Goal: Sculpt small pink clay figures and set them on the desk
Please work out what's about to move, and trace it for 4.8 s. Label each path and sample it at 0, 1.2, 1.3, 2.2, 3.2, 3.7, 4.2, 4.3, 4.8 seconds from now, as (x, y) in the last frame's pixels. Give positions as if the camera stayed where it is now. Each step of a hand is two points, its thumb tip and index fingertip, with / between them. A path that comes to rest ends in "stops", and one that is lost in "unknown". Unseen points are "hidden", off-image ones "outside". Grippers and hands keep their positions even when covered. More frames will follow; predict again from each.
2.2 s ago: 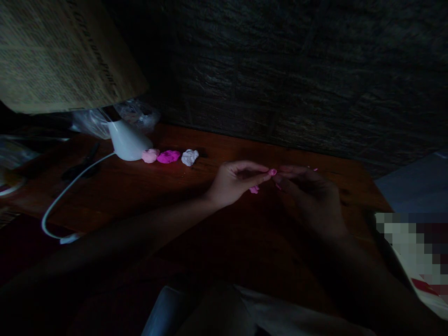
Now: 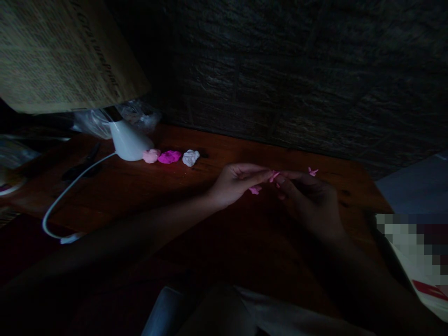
left hand: (276, 176)/(275, 175) (276, 181)/(274, 174) (276, 181)/(275, 174) (279, 185)/(275, 174) (279, 185)/(275, 179) (275, 185)/(273, 179) (275, 178)/(273, 175) stops

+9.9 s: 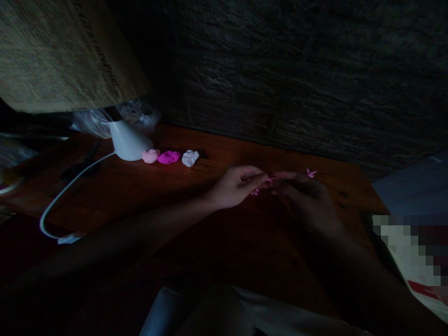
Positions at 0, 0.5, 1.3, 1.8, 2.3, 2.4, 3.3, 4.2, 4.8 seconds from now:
left hand: (270, 179)/(268, 184) (272, 179)/(268, 181) (276, 179)/(272, 184) (273, 179)/(268, 186) (273, 180)/(269, 178) (273, 180)/(269, 180) (273, 184)/(272, 183) (272, 180)/(270, 175) (273, 178)/(271, 178)
right hand: (272, 183)/(273, 176) (277, 178)/(273, 172) (271, 184)/(272, 174) (271, 183)/(272, 176) (268, 186)/(267, 180) (269, 186)/(267, 181) (270, 190)/(269, 185) (272, 185)/(273, 176) (270, 185)/(271, 183)

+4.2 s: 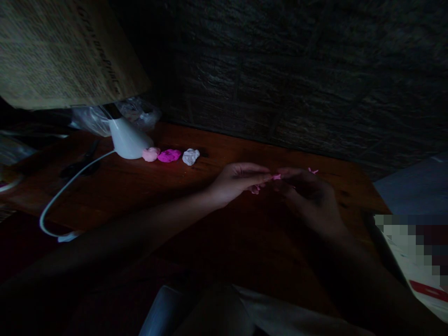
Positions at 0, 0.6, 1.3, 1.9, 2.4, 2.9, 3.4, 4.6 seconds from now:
small rolled pink clay bud: (277, 176) (277, 178) (276, 177) (278, 177) (277, 178) (278, 178) (274, 173) (289, 178)
left hand: (274, 179)/(271, 174) (274, 177)/(272, 178) (278, 181)/(273, 186) (278, 184)/(275, 185) (277, 188)/(274, 182) (277, 188)/(274, 184) (276, 184)/(274, 184) (269, 178)/(270, 175)
right hand: (273, 184)/(275, 175) (272, 184)/(272, 182) (272, 184)/(273, 180) (271, 184)/(273, 176) (271, 186)/(272, 177) (270, 186)/(271, 180) (271, 186)/(271, 174) (289, 176)/(290, 174)

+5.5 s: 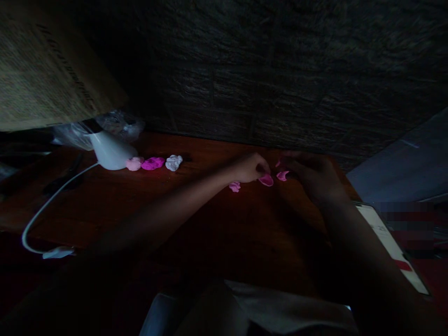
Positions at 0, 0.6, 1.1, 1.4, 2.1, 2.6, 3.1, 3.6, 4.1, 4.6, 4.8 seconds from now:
small rolled pink clay bud: (278, 164) (280, 165) (278, 166) (266, 186) (254, 199) stops
flat pink clay petal: (266, 180) (266, 176) (265, 178) (256, 173) (255, 166) (252, 174) (250, 174) (248, 173) stops
right hand: (280, 160)/(280, 157) (279, 160)/(281, 158) (277, 161)/(279, 161) (265, 181)/(265, 181) (261, 176)/(265, 171) (255, 177)/(256, 165) (254, 179)/(254, 166) (252, 179)/(253, 168) (251, 177)/(253, 169) (253, 177)/(255, 167) (253, 180)/(252, 173)

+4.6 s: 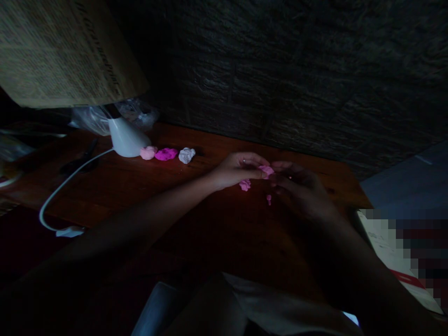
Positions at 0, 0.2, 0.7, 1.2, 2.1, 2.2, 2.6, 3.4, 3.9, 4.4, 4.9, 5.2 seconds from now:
left hand: (267, 176)/(268, 167) (267, 176)/(268, 166) (267, 174)/(269, 169) (267, 174)/(269, 168) (264, 178)/(263, 173) (265, 179)/(263, 174) (264, 178)/(261, 173) (266, 186)/(263, 179) (267, 182)/(261, 177) (267, 182)/(267, 176) (270, 177)/(272, 172) (266, 184)/(271, 177)
right hand: (270, 177)/(271, 167) (270, 179)/(268, 173) (269, 180)/(266, 175) (270, 179)/(268, 174) (266, 182)/(270, 168) (266, 183)/(269, 169) (266, 182)/(272, 171) (266, 181)/(274, 178) (268, 179)/(273, 167) (267, 180)/(272, 172) (277, 165)/(275, 166) (269, 173)/(266, 180)

